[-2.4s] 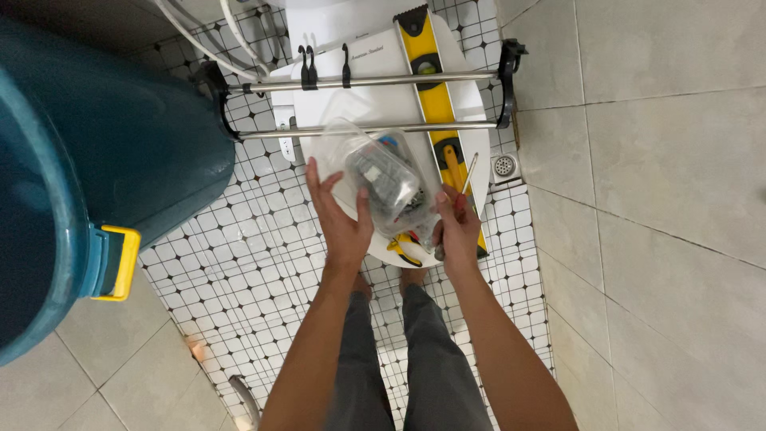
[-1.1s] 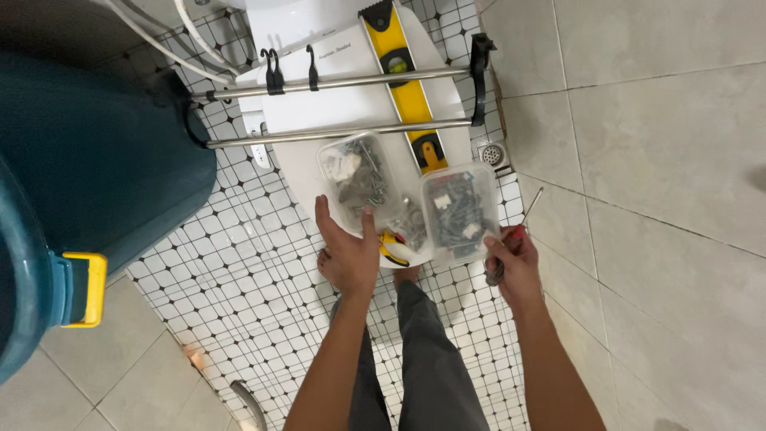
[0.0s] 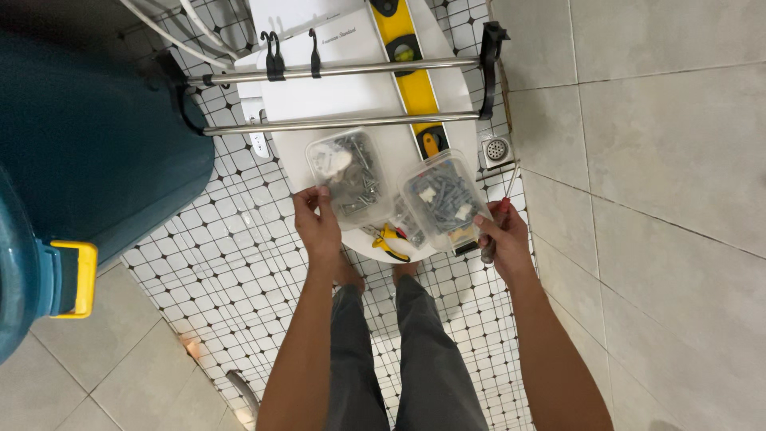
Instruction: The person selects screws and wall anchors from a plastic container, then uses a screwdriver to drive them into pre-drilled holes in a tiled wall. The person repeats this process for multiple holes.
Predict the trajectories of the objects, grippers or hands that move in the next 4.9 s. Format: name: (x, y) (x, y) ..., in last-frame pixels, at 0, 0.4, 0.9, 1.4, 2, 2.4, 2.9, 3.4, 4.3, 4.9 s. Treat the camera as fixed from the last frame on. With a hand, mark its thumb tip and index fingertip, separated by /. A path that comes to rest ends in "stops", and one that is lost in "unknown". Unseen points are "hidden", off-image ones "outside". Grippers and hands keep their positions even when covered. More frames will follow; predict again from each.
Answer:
red-handled screwdriver: (502, 212) (534, 220) (377, 150) (346, 124) (352, 121) (353, 121) (371, 105) (498, 61) (451, 103) (464, 192)
clear container of grey wall anchors: (445, 199) (426, 201) stops
clear container of screws: (349, 177) (346, 177) (341, 181) (333, 182) (335, 181) (336, 173) stops
clear plastic lid: (349, 175) (346, 174) (342, 178) (335, 179) (339, 178) (343, 178) (348, 171) (413, 94) (395, 83) (390, 86)
small knotted plastic bag: (336, 162) (336, 162) (336, 162) (336, 162) (336, 162) (336, 162) (336, 162) (344, 169) (321, 97) (316, 101)
left hand: (322, 171)/(317, 172) (315, 153)/(292, 125) (319, 143)/(313, 127) (313, 147)/(297, 130) (303, 147)/(297, 140) (311, 167)/(303, 160) (308, 174)/(319, 174) (337, 188)/(323, 143) (340, 87)/(320, 72) (318, 169)/(315, 167)
right hand: (467, 205)/(477, 195) (510, 200)/(515, 203) (360, 151)/(362, 131) (327, 142)/(336, 117) (331, 132)/(336, 114) (331, 120)/(337, 112) (339, 111)/(341, 111) (455, 43)/(460, 40) (420, 92)/(432, 79) (437, 195)/(441, 188)

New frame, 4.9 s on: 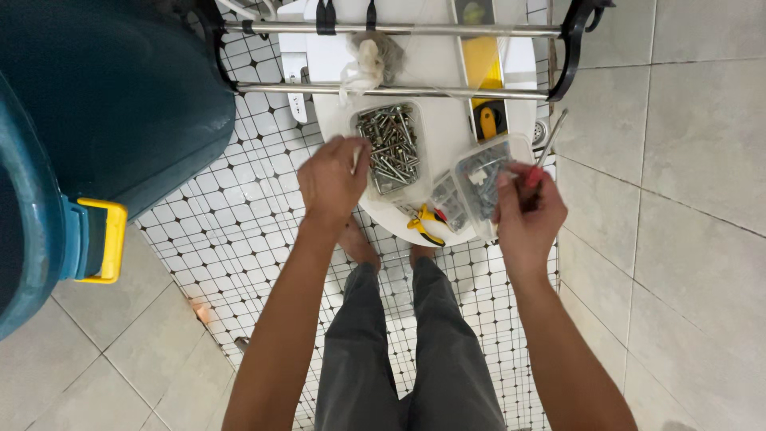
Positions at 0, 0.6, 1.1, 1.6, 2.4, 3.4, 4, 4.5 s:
red-handled screwdriver: (533, 177) (486, 245) (475, 260) (471, 263) (470, 264) (466, 263) stops
left hand: (370, 139)/(367, 137) (407, 155)/(416, 143) (401, 150)/(408, 149) (417, 142)/(422, 141) (371, 154)/(386, 153) (400, 172)/(391, 173) (393, 157)/(390, 161) (404, 158)/(395, 155)
right hand: (501, 178)/(505, 171) (463, 247)/(467, 237) (456, 261)/(458, 253) (452, 266)/(454, 257) (451, 266)/(452, 258) (448, 266)/(449, 258) stops

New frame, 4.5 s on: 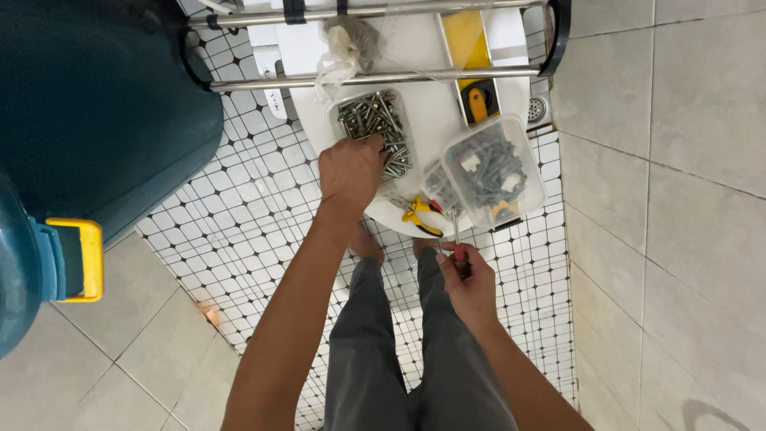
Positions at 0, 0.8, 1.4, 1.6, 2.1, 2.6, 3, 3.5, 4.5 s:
red-handled screwdriver: (460, 253) (460, 255) (459, 255) (458, 251) (456, 204) (466, 193) (450, 192) (351, 221) (344, 196)
silver screws: hidden hidden hidden hidden (390, 179) (379, 177) (364, 190) (355, 194) (335, 203)
left hand: (390, 148)/(380, 146) (388, 149)/(381, 149) (378, 152)/(378, 154) (385, 151)/(385, 151) (384, 160)/(400, 158) (362, 156)/(399, 126) (358, 161)/(388, 140) (329, 193)/(359, 190) (308, 168)/(357, 155)
right hand: (440, 258)/(442, 248) (440, 258)/(442, 249) (440, 257)/(442, 249) (439, 255)/(442, 247) (431, 212)/(432, 201) (440, 202)/(441, 188) (430, 206)/(430, 184) (389, 189)/(392, 183) (381, 186)/(379, 187)

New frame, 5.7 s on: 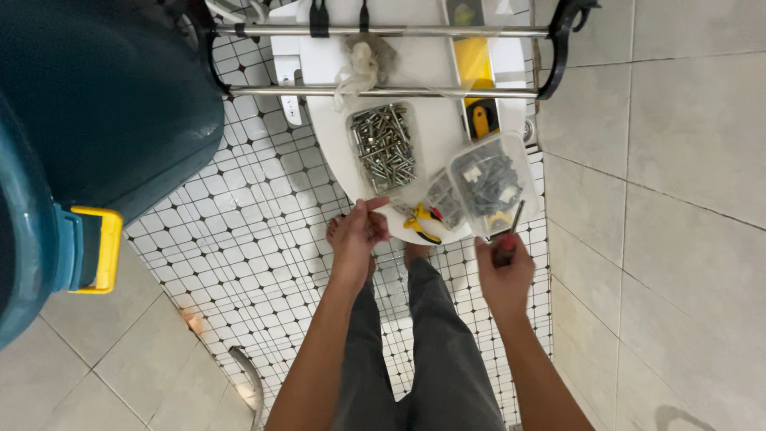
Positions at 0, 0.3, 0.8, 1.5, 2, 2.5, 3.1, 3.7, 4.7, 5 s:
red-handled screwdriver: (507, 242) (544, 230) (561, 209) (490, 193) (486, 222) (464, 229) (513, 252) (523, 242) (543, 263) (503, 274)
clear container of grey wall anchors: (492, 183) (494, 182) (487, 175) (405, 154) (387, 154) (388, 168) (393, 175) stops
small clear compartment box with red latch: (445, 200) (445, 200) (445, 200) (452, 198) (457, 197) (453, 209) (477, 239) (488, 258) (489, 275) (486, 269)
left hand: (360, 193)/(390, 192) (387, 220)/(404, 207) (472, 215)/(459, 192) (390, 190)/(375, 184) (374, 181)/(362, 173) (373, 184)/(371, 195) (344, 232)/(346, 224) (465, 243)/(489, 241) (441, 266)/(471, 274) (441, 273)/(478, 265)
right hand: (476, 236)/(489, 243) (515, 217)/(541, 211) (530, 199)/(530, 199) (454, 181)/(459, 174) (451, 207)/(477, 175) (431, 222)/(468, 174) (467, 258)/(482, 225) (488, 261)/(495, 236) (509, 278)/(508, 246) (474, 322)/(515, 246)

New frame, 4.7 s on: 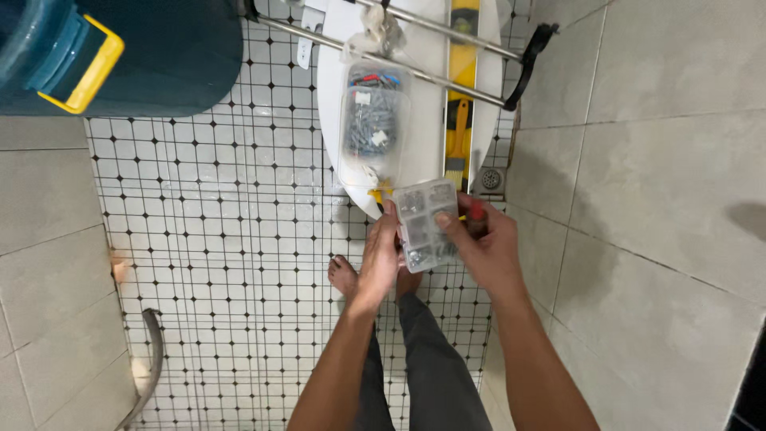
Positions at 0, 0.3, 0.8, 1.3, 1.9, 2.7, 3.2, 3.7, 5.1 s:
red-handled screwdriver: (476, 212) (440, 217) (433, 207) (442, 196) (466, 180) (478, 188) (441, 163) (448, 151) (473, 157)
small clear compartment box with red latch: (429, 224) (427, 213) (421, 198) (417, 189) (420, 173) (420, 174) (418, 166) (418, 166) (429, 155)
silver screws: hidden hidden hidden hidden hidden (408, 222) (413, 207) (419, 204) hidden
left hand: (389, 200)/(414, 224) (387, 200)/(421, 207) (402, 183)/(417, 197) (398, 171)/(401, 175) (399, 159)/(395, 152) (397, 189)/(414, 178) (382, 177)/(418, 161) (413, 164)/(434, 160) (442, 130)/(434, 125)
right hand: (444, 215)/(451, 196) (404, 256)/(457, 196) (400, 211)/(439, 181) (415, 188)/(434, 170) (445, 160)/(450, 159) (446, 178)/(460, 173) (409, 166)/(429, 146) (404, 157)/(430, 139) (436, 139)/(439, 135)

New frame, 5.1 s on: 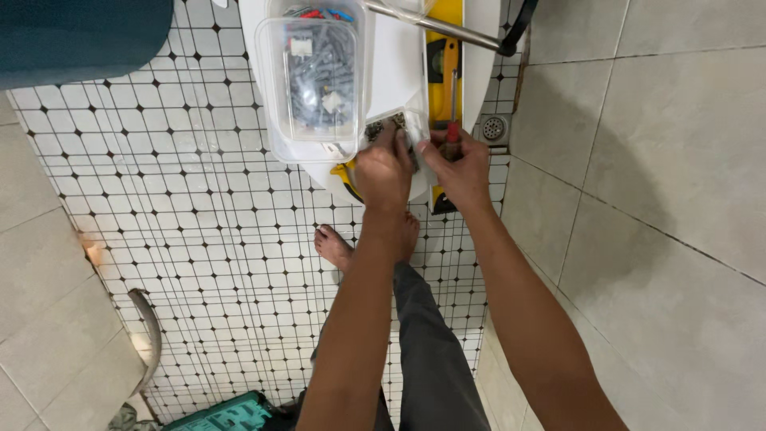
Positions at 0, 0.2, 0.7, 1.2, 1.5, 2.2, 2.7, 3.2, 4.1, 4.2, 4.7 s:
red-handled screwdriver: (452, 133) (454, 132) (452, 134) (452, 132) (451, 133) (454, 134) (451, 133) (452, 135) (513, 343) outside hidden
small clear compartment box with red latch: (393, 132) (394, 132) (396, 136) (391, 144) (390, 142) (402, 134) (401, 132) (395, 136) (391, 154) stops
silver screws: hidden hidden hidden hidden hidden hidden hidden hidden (376, 400) outside hidden
small metal washer: hidden hidden hidden hidden hidden hidden hidden (395, 134) outside outside hidden
left hand: (408, 96)/(398, 87) (409, 95)/(402, 86) (399, 90)/(397, 90) (390, 118)/(393, 122) (394, 127)/(392, 126) (403, 86)/(398, 89) (402, 87)/(398, 88) (397, 92)/(390, 87) (331, 338)/(347, 336) outside unknown
right hand: (399, 111)/(405, 102) (401, 110)/(409, 102) (398, 112)/(410, 103) (393, 117)/(407, 100) (392, 120)/(407, 101) (391, 111)/(405, 89) (396, 118)/(410, 103) (386, 109)/(403, 93) (437, 334)/(440, 335) outside unknown

